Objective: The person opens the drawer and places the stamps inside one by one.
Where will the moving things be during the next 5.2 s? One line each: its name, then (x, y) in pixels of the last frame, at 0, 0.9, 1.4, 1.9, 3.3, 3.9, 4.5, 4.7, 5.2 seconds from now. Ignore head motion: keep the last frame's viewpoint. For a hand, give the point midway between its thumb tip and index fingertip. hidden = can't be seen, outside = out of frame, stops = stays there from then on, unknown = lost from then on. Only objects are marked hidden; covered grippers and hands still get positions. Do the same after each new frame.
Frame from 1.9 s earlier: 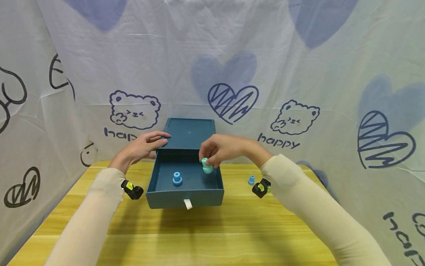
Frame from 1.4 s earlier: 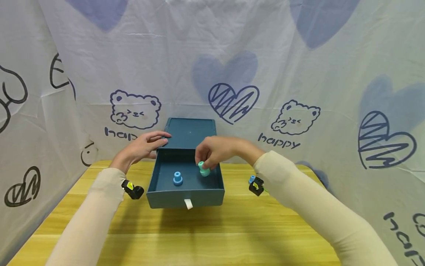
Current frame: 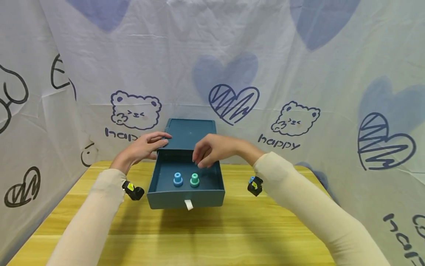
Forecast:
right hand: (196, 163) (232, 156) (250, 162) (265, 173) (290, 195) (291, 195) (289, 198) (289, 199) (287, 201)

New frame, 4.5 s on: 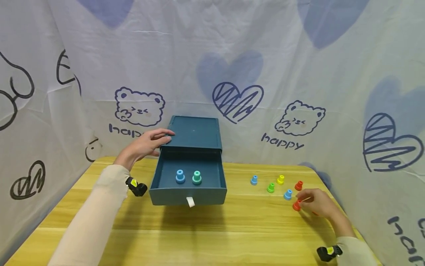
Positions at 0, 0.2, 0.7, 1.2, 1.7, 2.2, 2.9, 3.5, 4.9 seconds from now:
red stamp: (297, 205) (295, 206) (294, 207) (291, 207) (290, 204) (285, 200) (279, 193) (273, 188) (247, 166)
right hand: (292, 198) (291, 199) (289, 201) (285, 201) (284, 199) (279, 195) (274, 188) (268, 183) (244, 162)

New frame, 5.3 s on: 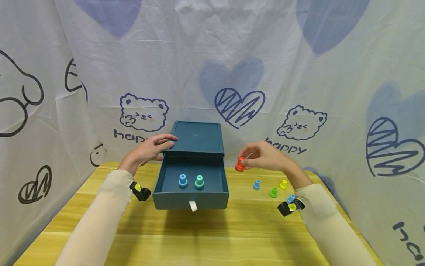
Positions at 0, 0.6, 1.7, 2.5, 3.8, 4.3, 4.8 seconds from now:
red stamp: (240, 164) (232, 160) (209, 159) (206, 174) stops
right hand: (238, 161) (229, 156) (206, 157) (203, 157) (211, 171) (205, 194) (198, 206)

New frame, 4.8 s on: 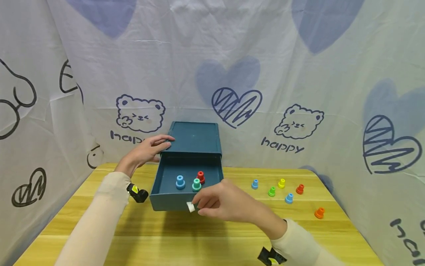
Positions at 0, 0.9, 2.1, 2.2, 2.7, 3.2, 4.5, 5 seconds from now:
dark teal top drawer with white tab: (189, 187) (190, 186) (189, 178) (189, 176) (190, 168) (191, 165) stops
right hand: (195, 207) (191, 205) (190, 190) (190, 188) (190, 178) (191, 170) (191, 170) (193, 178)

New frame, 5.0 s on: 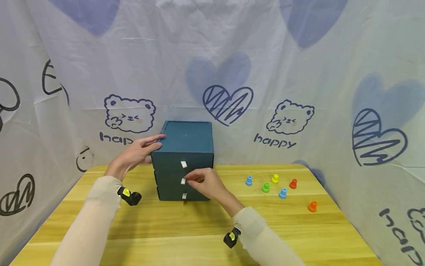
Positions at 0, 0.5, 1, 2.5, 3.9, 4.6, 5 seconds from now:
dark teal middle drawer with white tab: (183, 179) (183, 179) (184, 179) (184, 182) (183, 188) (183, 192) (182, 194)
right hand: (186, 178) (189, 175) (187, 177) (183, 183) (182, 195) (182, 201) (181, 206)

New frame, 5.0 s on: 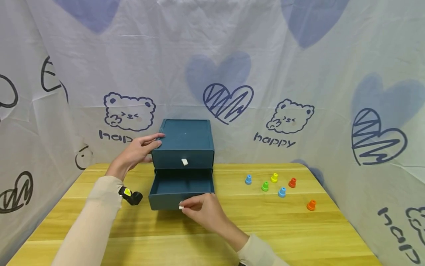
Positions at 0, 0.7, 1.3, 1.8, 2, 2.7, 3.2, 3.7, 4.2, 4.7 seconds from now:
dark teal middle drawer with white tab: (182, 193) (181, 197) (182, 201) stops
right hand: (181, 204) (180, 212) (181, 218) (180, 221) (180, 221) (191, 217) (206, 205) (228, 187) (244, 180) (258, 177)

